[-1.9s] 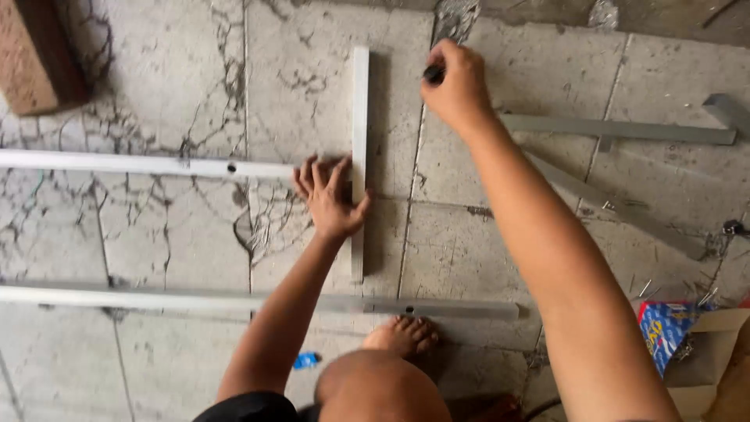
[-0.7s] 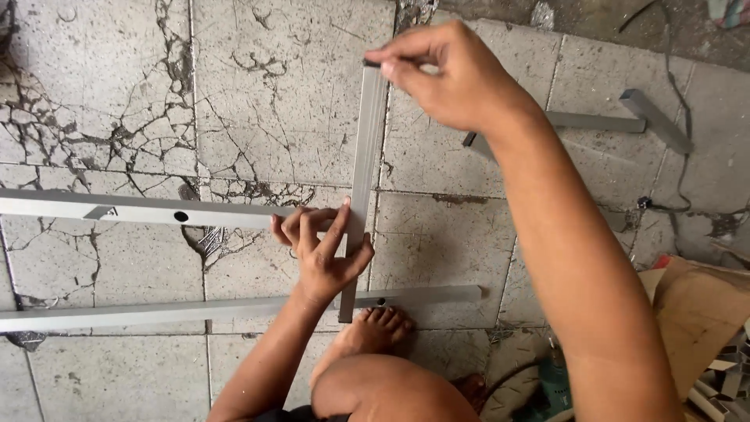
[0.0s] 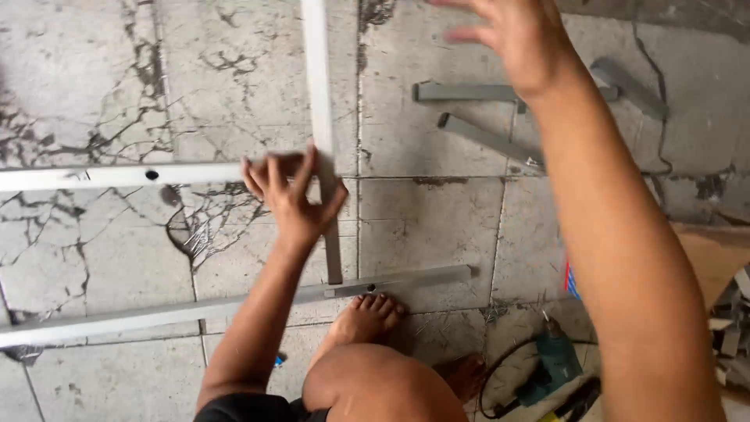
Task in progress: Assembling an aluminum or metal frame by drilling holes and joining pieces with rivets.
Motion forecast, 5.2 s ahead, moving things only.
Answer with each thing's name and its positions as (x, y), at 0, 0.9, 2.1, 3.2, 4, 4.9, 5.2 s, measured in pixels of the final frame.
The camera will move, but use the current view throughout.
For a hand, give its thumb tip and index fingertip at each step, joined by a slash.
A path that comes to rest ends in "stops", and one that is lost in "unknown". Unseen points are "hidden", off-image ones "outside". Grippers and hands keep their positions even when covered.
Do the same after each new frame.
aluminum frame with T-shaped end: (152, 175) (377, 143) stops
long aluminum tube with foot: (164, 316) (242, 303) (228, 327) (497, 225) (510, 207) (461, 237) (462, 245)
short capped aluminum crossbar: (510, 148) (605, 189) (578, 303) (562, 208) (563, 217) (531, 216) (524, 214)
left hand: (340, 176)/(319, 140) (464, 284)/(485, 265) (482, 316)/(511, 301) (551, 233)/(526, 238) (560, 224)/(540, 216) (497, 258)/(506, 248) (494, 262)/(544, 239)
right hand: (525, 18)/outside (608, 207)/(622, 188) (555, 261)/(573, 261) (524, 276)/(550, 241) (536, 242)/(529, 242) (518, 271)/(525, 251) (514, 274)/(522, 255)

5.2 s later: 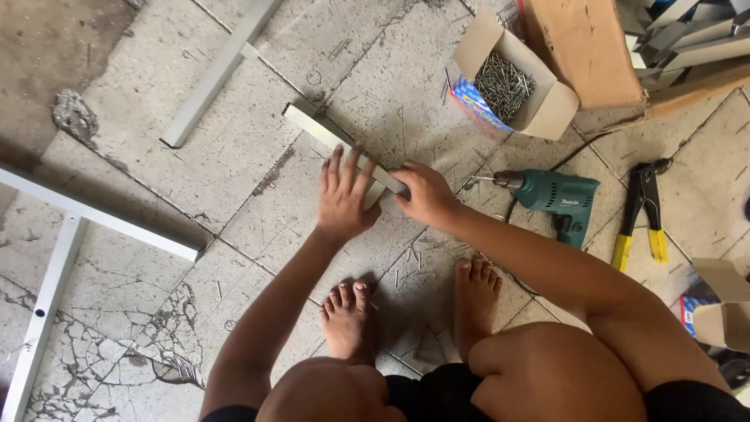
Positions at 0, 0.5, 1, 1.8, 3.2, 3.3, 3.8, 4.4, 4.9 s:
long aluminum tube with foot: (371, 196) (308, 278) (299, 276) (307, 278) (343, 248) stops
short capped aluminum crossbar: (346, 150) (379, 170) (388, 167) (364, 137) (378, 151) stops
teal electric drill: (557, 196) (552, 188) (561, 192) (459, 227) (396, 243) (397, 246) (391, 250) stops
left hand: (375, 200)/(377, 154) (378, 194)/(391, 161) (385, 190)/(399, 167) (393, 190)/(403, 165) (397, 196)/(406, 168) (397, 198)/(406, 167) stops
right hand: (398, 195)/(392, 173) (568, 196)/(582, 173) (569, 225)/(558, 210) (517, 271)/(509, 211) (443, 301)/(412, 251) (440, 311)/(411, 256) (459, 294)/(405, 260) (451, 281)/(402, 256) (462, 282)/(407, 259)

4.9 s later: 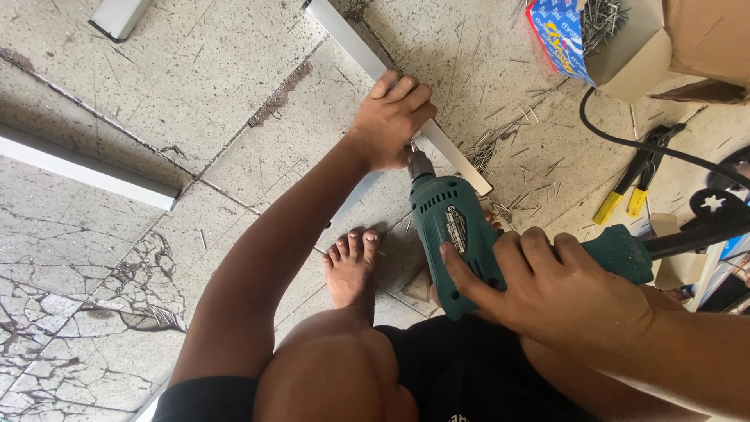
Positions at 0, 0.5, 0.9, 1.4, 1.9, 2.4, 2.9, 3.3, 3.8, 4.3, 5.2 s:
long aluminum tube with foot: (352, 202) (350, 207) (347, 215) (309, 241) (267, 269) (267, 269) (267, 269) (267, 269) (267, 269) (267, 269) (326, 210)
short capped aluminum crossbar: (393, 86) (398, 90) (389, 84) (408, 93) (391, 75) (391, 75) (391, 75) (391, 75) (391, 75) (391, 75) (419, 66)
teal electric drill: (457, 243) (470, 259) (562, 329) (645, 204) (630, 187) stops
black rivet gun with yellow handles: (636, 172) (636, 172) (636, 172) (636, 172) (656, 179) (577, 216) (379, 211) (387, 217) (392, 211) (482, 139) (460, 156)
small metal rivet: hidden hidden hidden hidden hidden hidden hidden (500, 171) (494, 214) (482, 108) hidden
left hand: (416, 149)/(430, 112) (417, 153)/(432, 106) (415, 150)/(430, 115) (441, 156)/(452, 92) (472, 188)/(482, 147) (579, 264)/(553, 186) (448, 240)/(419, 210) (443, 234)/(426, 204) (441, 232)/(429, 200) (508, 168)/(472, 159) (408, 101)/(432, 55)
right hand: (516, 268)/(453, 241) (466, 307)/(455, 226) (528, 299)/(509, 232) (611, 220)/(599, 210) (649, 204)/(689, 185) (635, 263)/(616, 249) (604, 22)/(579, 19) (521, 165)/(504, 170) (503, 208)/(487, 205) (453, 215)/(455, 195) (486, 187)/(499, 153)

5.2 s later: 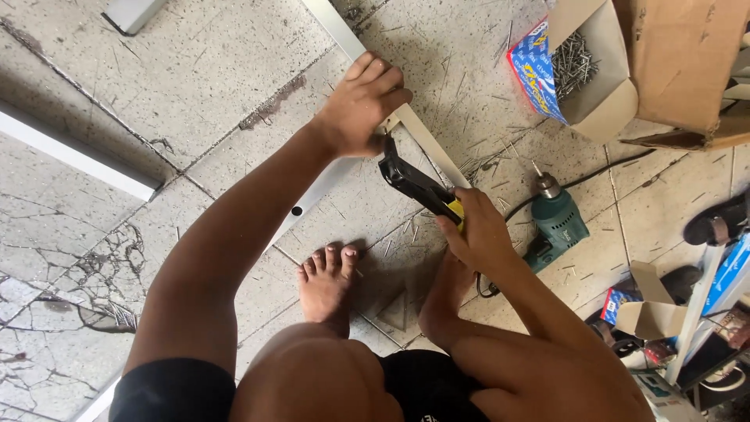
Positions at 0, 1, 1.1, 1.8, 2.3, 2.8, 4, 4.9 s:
long aluminum tube with foot: (291, 220) (235, 283) (235, 283) (235, 283) (235, 283) (235, 283) (235, 283) outside
short capped aluminum crossbar: (396, 105) (385, 103) (385, 103) (385, 103) (385, 103) (385, 103) (385, 103) outside
black rivet gun with yellow handles: (422, 190) (444, 164) (443, 171) (445, 181) (442, 188) (442, 191) (485, 124) hidden
left hand: (382, 133)/(409, 98) (431, 190)/(413, 156) (451, 157)/(416, 148) (413, 126)/(442, 150) (415, 135)/(445, 162) (412, 134)/(440, 159) (188, 234)/(117, 220) outside
right hand: (441, 220)/(455, 192) (446, 182)/(476, 200) (445, 188)/(474, 205) (450, 221)/(460, 205) (449, 218)/(458, 221) (443, 233)/(457, 230) (480, 121)/(486, 106) (153, 199)/(168, 200)

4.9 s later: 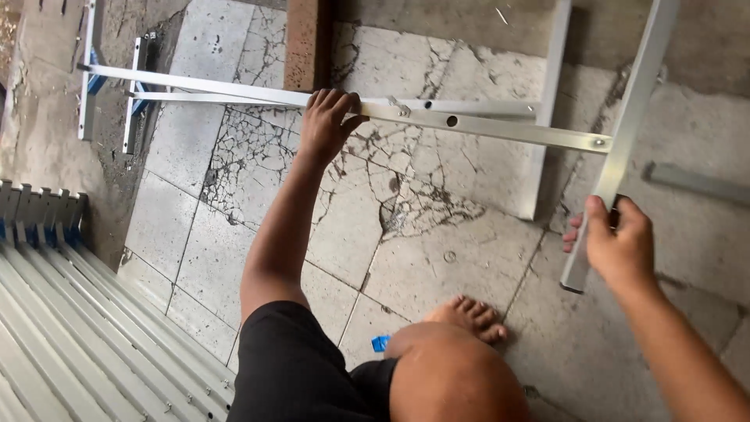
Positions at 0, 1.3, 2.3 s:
long aluminum tube with foot: (305, 100) (308, 27) (410, 39)
short capped aluminum crossbar: (621, 143) (536, 17) outside
left hand: (366, 118)/(357, 104) (368, 56)/(358, 44) (364, 73)/(358, 53)
right hand: (593, 203)/(589, 211) (551, 123)/(569, 114) (613, 145)/(653, 107)

